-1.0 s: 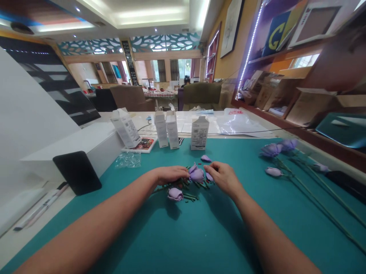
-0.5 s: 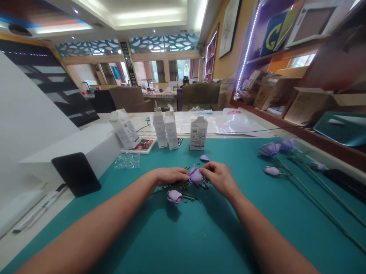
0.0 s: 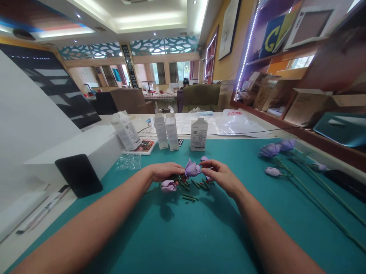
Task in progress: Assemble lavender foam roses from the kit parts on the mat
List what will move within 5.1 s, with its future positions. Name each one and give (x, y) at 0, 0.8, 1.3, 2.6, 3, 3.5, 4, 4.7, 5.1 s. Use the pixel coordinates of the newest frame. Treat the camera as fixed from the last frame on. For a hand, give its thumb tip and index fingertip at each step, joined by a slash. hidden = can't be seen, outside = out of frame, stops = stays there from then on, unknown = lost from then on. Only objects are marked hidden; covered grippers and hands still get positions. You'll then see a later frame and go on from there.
lavender rose with bud and long green stem: (188, 170) (186, 180) stops
lavender rose petal: hidden (215, 170) (215, 170) (215, 170) (213, 169) (213, 166) (199, 168) (190, 180) (190, 180)
left hand: (189, 173)/(186, 177) (178, 159)/(177, 164) (190, 202)/(196, 183) (177, 186)/(181, 178) (176, 183)/(177, 185) (179, 183)/(178, 187) (185, 188)/(184, 179) (184, 186)/(182, 182) (184, 186)/(183, 182)
right hand: (201, 170)/(200, 166) (192, 183)/(194, 177) (190, 182)/(194, 178) (189, 181)/(193, 179) (213, 166)/(210, 166) (213, 166)/(214, 170) (198, 169)/(202, 177) (191, 181)/(200, 187) (191, 181)/(199, 188)

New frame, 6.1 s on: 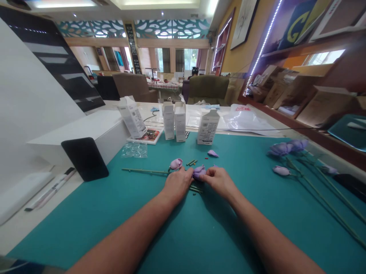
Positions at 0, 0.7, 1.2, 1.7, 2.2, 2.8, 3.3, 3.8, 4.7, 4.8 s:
lavender rose with bud and long green stem: (195, 174) (194, 172) (190, 169) (191, 170) (190, 170) (191, 168) (195, 165) stops
lavender rose petal: hidden hidden (217, 170) (220, 164) (218, 157) (215, 163) (206, 165) stops
left hand: (192, 179)/(190, 176) (191, 176)/(189, 172) (187, 173)/(186, 168) (187, 174)/(186, 171) (188, 174)/(186, 171) (188, 173)/(187, 167) (192, 171)/(192, 165) (190, 170)/(190, 165) (186, 165)/(186, 168) (186, 165)/(186, 168)
right hand: (199, 175)/(208, 182) (209, 165)/(215, 176) (219, 166)/(221, 168) (221, 163)/(219, 163) (218, 157)/(219, 164) (213, 164)/(216, 167) (211, 164)/(208, 163) (205, 166)/(207, 169) (206, 166)/(204, 169) (206, 166)/(204, 169)

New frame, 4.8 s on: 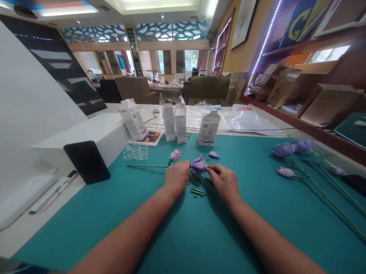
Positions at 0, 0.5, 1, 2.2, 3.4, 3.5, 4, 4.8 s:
lavender rose petal: (204, 167) (209, 169) (217, 168) (211, 163) (203, 168) (203, 168) (203, 169) hidden
left hand: (187, 167)/(187, 170) (189, 170)/(192, 167) (190, 171)/(192, 168) (188, 170)/(188, 171) (193, 175)/(193, 170) stops
right hand: (207, 168)/(205, 171) (208, 168)/(209, 165) (223, 166)/(219, 165) (213, 165)/(217, 169) (206, 172)/(209, 177) (207, 171)/(210, 177) (207, 172)/(210, 178) (208, 165)/(212, 175)

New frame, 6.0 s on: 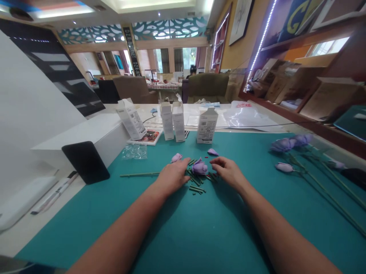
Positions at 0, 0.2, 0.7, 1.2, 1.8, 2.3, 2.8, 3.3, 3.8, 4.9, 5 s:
left hand: (187, 178)/(190, 162) (172, 167)/(174, 167) (171, 176)/(168, 172) (172, 168)/(170, 171) (169, 173)/(168, 177) (169, 173)/(170, 176) (181, 164)/(184, 162) (181, 164)/(186, 166) (193, 169)/(191, 164) (194, 173)/(192, 168) (194, 173)/(192, 168)
right hand: (212, 165)/(209, 165) (211, 170)/(208, 165) (206, 172)/(206, 171) (208, 165)/(207, 166) (203, 167)/(202, 169) (203, 168)/(203, 171) (207, 166)/(205, 165) (204, 168)/(203, 166) (220, 154)/(216, 152) (213, 155)/(217, 158) (212, 155)/(214, 159)

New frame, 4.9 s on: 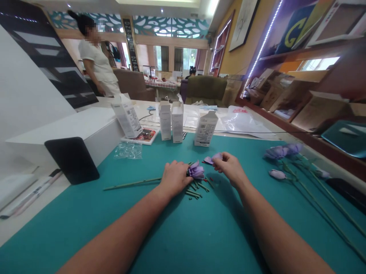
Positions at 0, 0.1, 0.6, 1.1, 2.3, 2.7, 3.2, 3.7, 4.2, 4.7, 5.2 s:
lavender rose petal: (217, 158) (216, 159) (208, 163) (202, 166) (196, 171) (195, 172) hidden hidden hidden hidden hidden
lavender rose petal: (208, 160) (208, 160) (208, 160) (208, 160) (208, 160) (208, 160) (208, 161) (214, 163) (205, 165) (198, 171) (197, 171)
right hand: (212, 159)/(215, 162) (211, 160)/(212, 163) (206, 166)/(211, 167) (204, 168)/(209, 173) (201, 171)/(205, 177) (199, 171)/(203, 178) (212, 165)/(207, 159) (212, 163)/(214, 168) (208, 163)/(209, 167) (200, 173)/(207, 181) (198, 175)/(204, 182)

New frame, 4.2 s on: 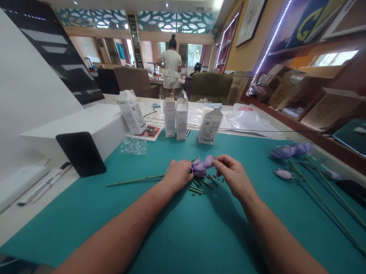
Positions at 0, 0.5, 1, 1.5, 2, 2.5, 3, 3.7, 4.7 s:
lavender rose with bud and long green stem: (194, 169) (194, 169) (193, 169) (193, 169) (194, 169) (195, 171) (192, 157) (202, 121) (207, 124)
lavender rose petal: (209, 161) (201, 167) (200, 167) (200, 168) hidden hidden hidden hidden hidden
left hand: (192, 173)/(191, 172) (191, 173)/(189, 173) (191, 174)/(190, 172) (191, 174)/(189, 173) (191, 173)/(190, 172) (193, 175)/(192, 175) (191, 163)/(188, 164) (220, 90)/(223, 99) (223, 92)/(222, 99)
right hand: (212, 160)/(213, 164) (204, 170)/(210, 178) (202, 172)/(207, 179) (202, 173)/(206, 180) (207, 165)/(211, 176) (206, 165)/(207, 172) (217, 158)/(215, 163) (179, 188)/(176, 179) (197, 177)/(192, 177)

